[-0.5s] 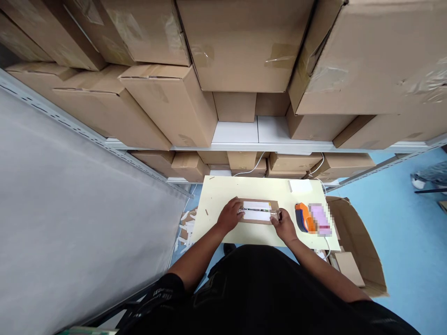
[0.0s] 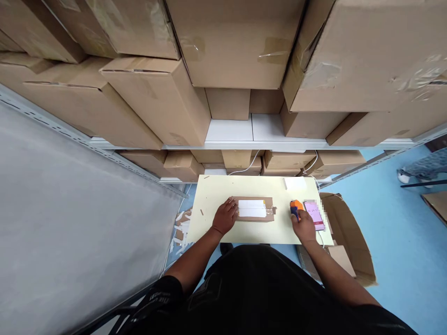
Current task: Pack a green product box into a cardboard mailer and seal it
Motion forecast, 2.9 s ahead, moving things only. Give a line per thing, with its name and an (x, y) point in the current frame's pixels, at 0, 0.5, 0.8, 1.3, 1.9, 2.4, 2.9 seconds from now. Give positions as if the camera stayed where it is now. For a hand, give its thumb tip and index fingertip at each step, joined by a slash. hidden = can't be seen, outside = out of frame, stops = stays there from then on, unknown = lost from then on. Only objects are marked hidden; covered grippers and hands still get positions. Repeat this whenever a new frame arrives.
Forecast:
orange and blue tape dispenser: (297, 209) (294, 209) (280, 198) (253, 204) (253, 205) (252, 208) (249, 208)
left hand: (237, 211)/(241, 204) (237, 210)/(240, 206) (237, 210)/(240, 206) (236, 208)/(238, 206) (243, 202)/(243, 203) (222, 206)/(225, 207) unknown
right hand: (291, 214)/(292, 213) (296, 217)/(298, 219) (283, 201)/(287, 207) (256, 204)/(267, 206) (257, 206)/(266, 208) (254, 208)/(263, 210) (250, 207)/(260, 209)

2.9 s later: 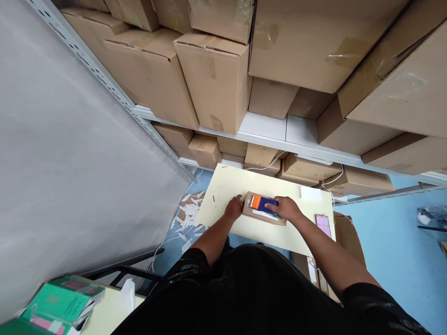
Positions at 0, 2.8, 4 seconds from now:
orange and blue tape dispenser: (265, 205) hidden (298, 217)
right hand: (264, 204)/(274, 208) (279, 220)/(279, 214) (295, 223)/(295, 225)

